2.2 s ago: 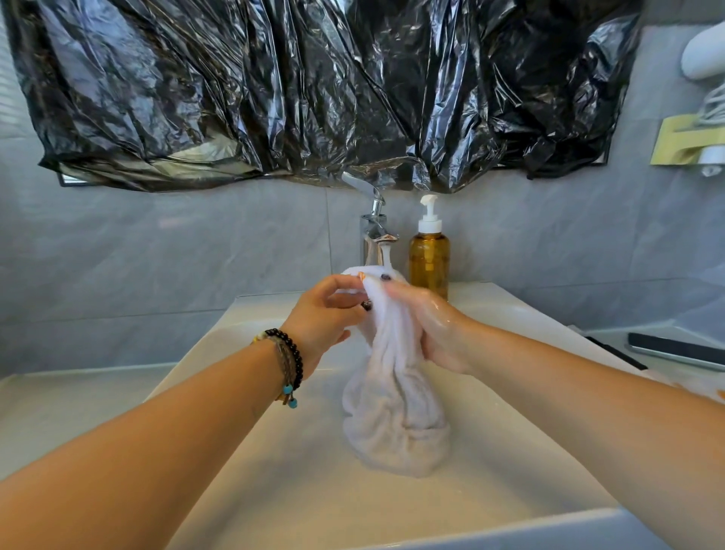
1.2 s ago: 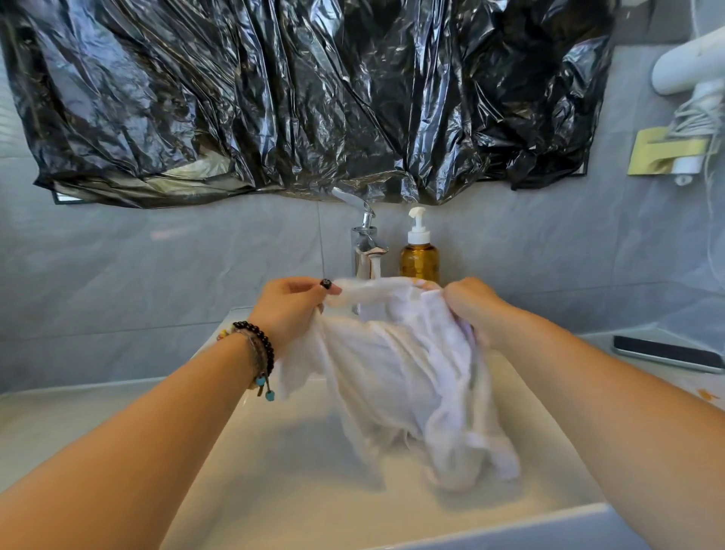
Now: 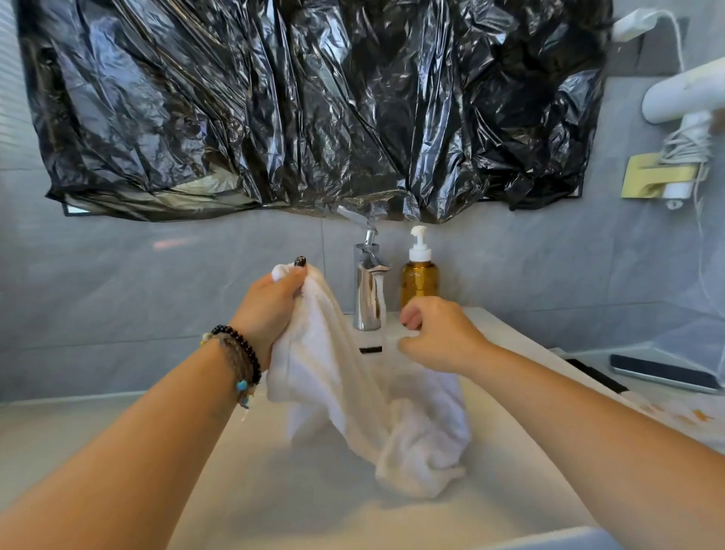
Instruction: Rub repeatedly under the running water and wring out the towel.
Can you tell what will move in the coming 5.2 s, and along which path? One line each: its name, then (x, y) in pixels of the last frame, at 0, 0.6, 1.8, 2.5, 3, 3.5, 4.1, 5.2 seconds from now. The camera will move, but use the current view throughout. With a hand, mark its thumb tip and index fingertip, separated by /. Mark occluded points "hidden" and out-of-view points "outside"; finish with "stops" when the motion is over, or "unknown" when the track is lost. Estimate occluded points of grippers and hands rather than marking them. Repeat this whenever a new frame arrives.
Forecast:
white hand towel: (368, 397) (394, 345) (363, 403) (386, 410) (415, 444) (426, 446) (421, 431) (401, 392)
left hand: (307, 267)/(317, 279) (321, 262)/(294, 253) (296, 284)/(298, 305) (310, 337)/(281, 333) (380, 419)/(348, 415) (370, 386)/(369, 373) (374, 406)/(365, 383) (370, 414)/(347, 394)
right hand: (403, 346)/(400, 322) (397, 290)/(401, 294) (413, 344)/(417, 348) (381, 348)/(421, 336) (398, 391)/(401, 375) (388, 437)/(396, 385) (411, 416)/(409, 386) (419, 393)/(424, 386)

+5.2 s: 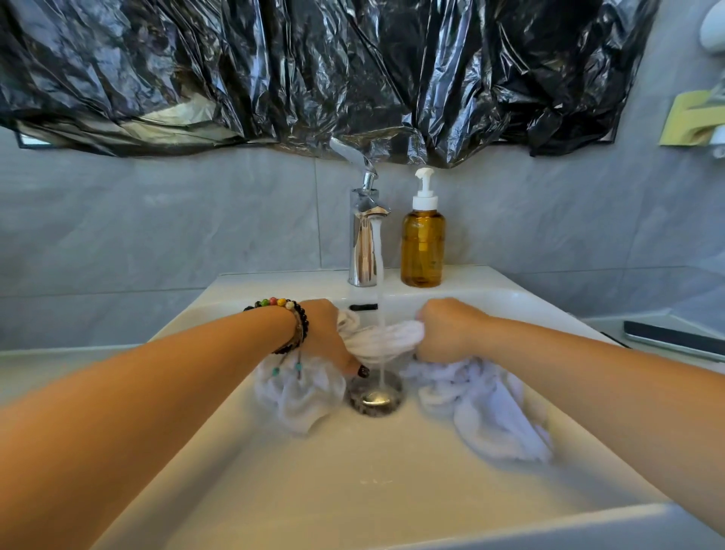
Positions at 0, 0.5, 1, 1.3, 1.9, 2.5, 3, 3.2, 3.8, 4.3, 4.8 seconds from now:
white hand towel: (397, 352) (390, 362) (385, 367) (364, 352) (354, 371) (352, 363) (342, 385) (329, 385) (295, 310) (362, 168) (453, 254)
left hand: (362, 374)/(339, 353) (363, 392)/(335, 378) (365, 396)/(325, 374) (327, 351)/(296, 317) (299, 284)/(287, 295) (287, 269)/(263, 306) (312, 308)/(309, 324) (305, 305)/(311, 321) (263, 162)/(335, 232) (363, 217)/(335, 248) (381, 275)/(345, 241)
right hand: (417, 354)/(422, 346) (394, 386)/(406, 364) (395, 384)/(406, 361) (390, 382)/(396, 368) (329, 336)/(389, 331) (362, 278)/(388, 309) (359, 325)/(378, 349) (356, 346)/(355, 314) (297, 281)/(282, 236) outside (500, 188)/(454, 159)

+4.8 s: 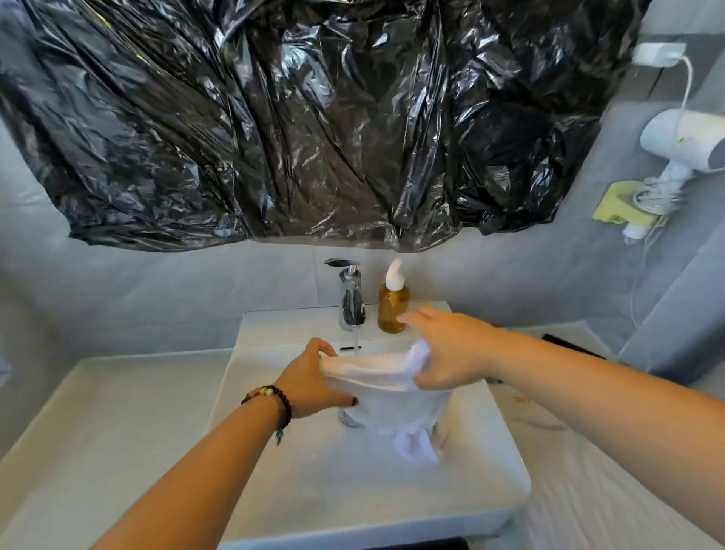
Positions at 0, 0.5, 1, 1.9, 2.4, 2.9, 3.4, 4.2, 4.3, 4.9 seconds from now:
white hand towel: (391, 397) (401, 343) (373, 278) (368, 459) (367, 453) (373, 411) (371, 419) (373, 393) (368, 397) (364, 420)
left hand: (354, 398)/(335, 362) (337, 280)/(334, 274) (320, 175)/(318, 173) (354, 445)/(348, 428) (356, 429)/(365, 409) (341, 371)/(328, 376) (346, 433)/(315, 427) (322, 350)/(317, 379) (323, 358)/(320, 387) (319, 365)/(324, 387)
right hand: (414, 379)/(401, 321) (450, 286)/(473, 289) (429, 169)/(461, 170) (371, 448)/(369, 443) (369, 437)/(370, 445) (388, 375)/(403, 370) (395, 424)/(423, 428) (413, 344)/(405, 346) (402, 358)/(394, 353) (384, 371)/(386, 383)

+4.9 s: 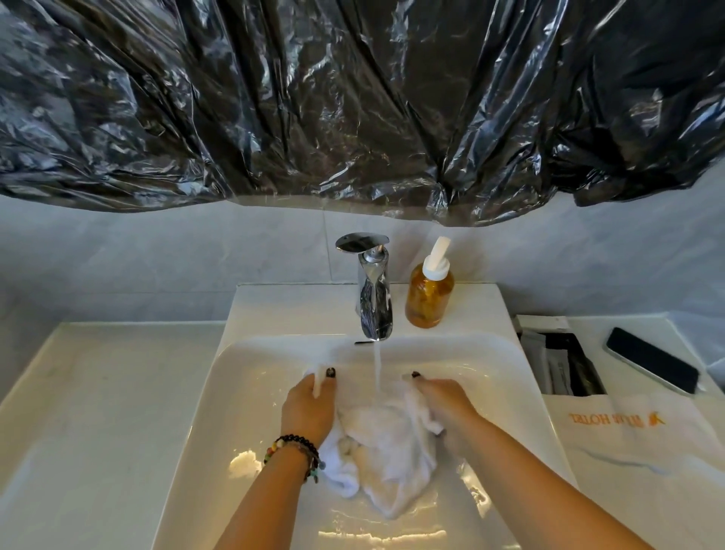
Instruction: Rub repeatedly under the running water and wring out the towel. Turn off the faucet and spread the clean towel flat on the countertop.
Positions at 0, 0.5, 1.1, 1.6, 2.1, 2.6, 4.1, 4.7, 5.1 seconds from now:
white hand towel: (382, 445) (384, 423) (388, 402) (401, 397) (386, 504) (350, 524) (373, 440) (370, 418) (381, 434)
left hand: (326, 369)/(332, 396) (301, 327)/(277, 360) (193, 280)/(159, 297) (199, 252)/(172, 304) (365, 346)/(371, 368) (318, 399)/(310, 399) (362, 440)/(339, 406) (359, 412)/(352, 410) (349, 423)/(330, 396)
right hand: (410, 378)/(412, 396) (450, 366)/(453, 324) (545, 229)/(641, 262) (563, 207)/(615, 248) (424, 319)/(402, 311) (405, 397)/(387, 286) (392, 432)/(403, 397) (375, 398)/(385, 395) (410, 363)/(403, 358)

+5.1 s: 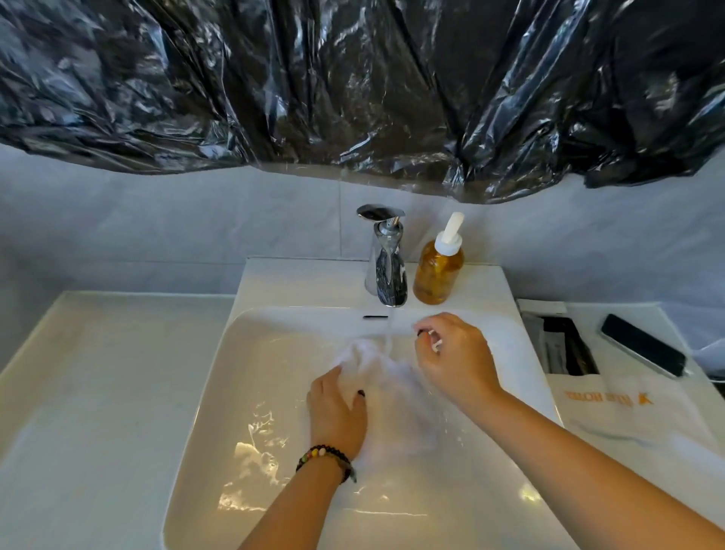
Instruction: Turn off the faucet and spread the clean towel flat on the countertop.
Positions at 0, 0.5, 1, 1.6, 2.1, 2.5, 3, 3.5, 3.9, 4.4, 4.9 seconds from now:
white hand towel: (387, 403) (377, 411) (380, 422) (402, 426) (395, 393) (401, 353) (385, 451) (379, 422) (377, 407) (377, 403) (364, 402)
chrome faucet lever: (379, 212) (377, 219) (370, 227) stops
left hand: (357, 391)/(338, 366) (354, 411)/(345, 407) (356, 364)/(341, 380) (356, 384)/(375, 394) (329, 342)/(351, 326) (305, 224)/(327, 205) (366, 395)/(333, 375) (372, 377)/(354, 377) (374, 392)/(355, 362) (375, 378)/(360, 371) (345, 397)/(341, 411)
right hand: (421, 332)/(414, 328) (364, 258)/(356, 225) (422, 374)/(422, 357) (428, 379)/(442, 387) (442, 328)/(440, 309) (492, 220)/(502, 193) (414, 407)/(433, 385) (393, 374)/(397, 381) (392, 408)/(404, 374) (384, 389)/(386, 378) (398, 400)/(400, 405)

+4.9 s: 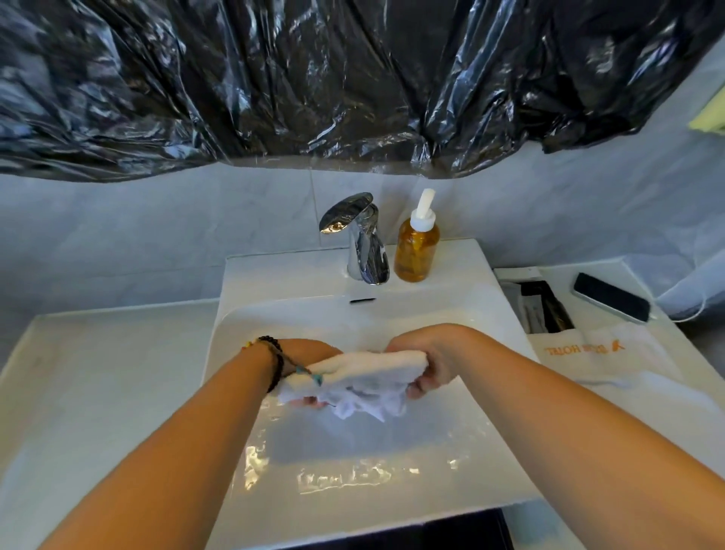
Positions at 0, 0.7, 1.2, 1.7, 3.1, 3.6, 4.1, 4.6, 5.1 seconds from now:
white hand towel: (360, 380) (327, 410) (302, 392) (301, 420) (363, 338) (417, 348) (402, 417) (411, 367) (441, 400)
left hand: (341, 378)/(338, 390) (306, 384)/(300, 390) (290, 375)/(267, 378) (264, 359)/(270, 368) (419, 441)/(320, 334) (431, 382)/(429, 354) (449, 413)/(451, 389) (408, 388)/(398, 353) (402, 355)/(405, 327)
right hand: (392, 375)/(394, 379) (389, 385)/(381, 399) (319, 373)/(325, 376) (325, 385)/(325, 355) (402, 238)/(395, 229) (503, 256)/(482, 255) (412, 419)/(434, 309) (435, 358)/(428, 344) (425, 386)/(417, 353)

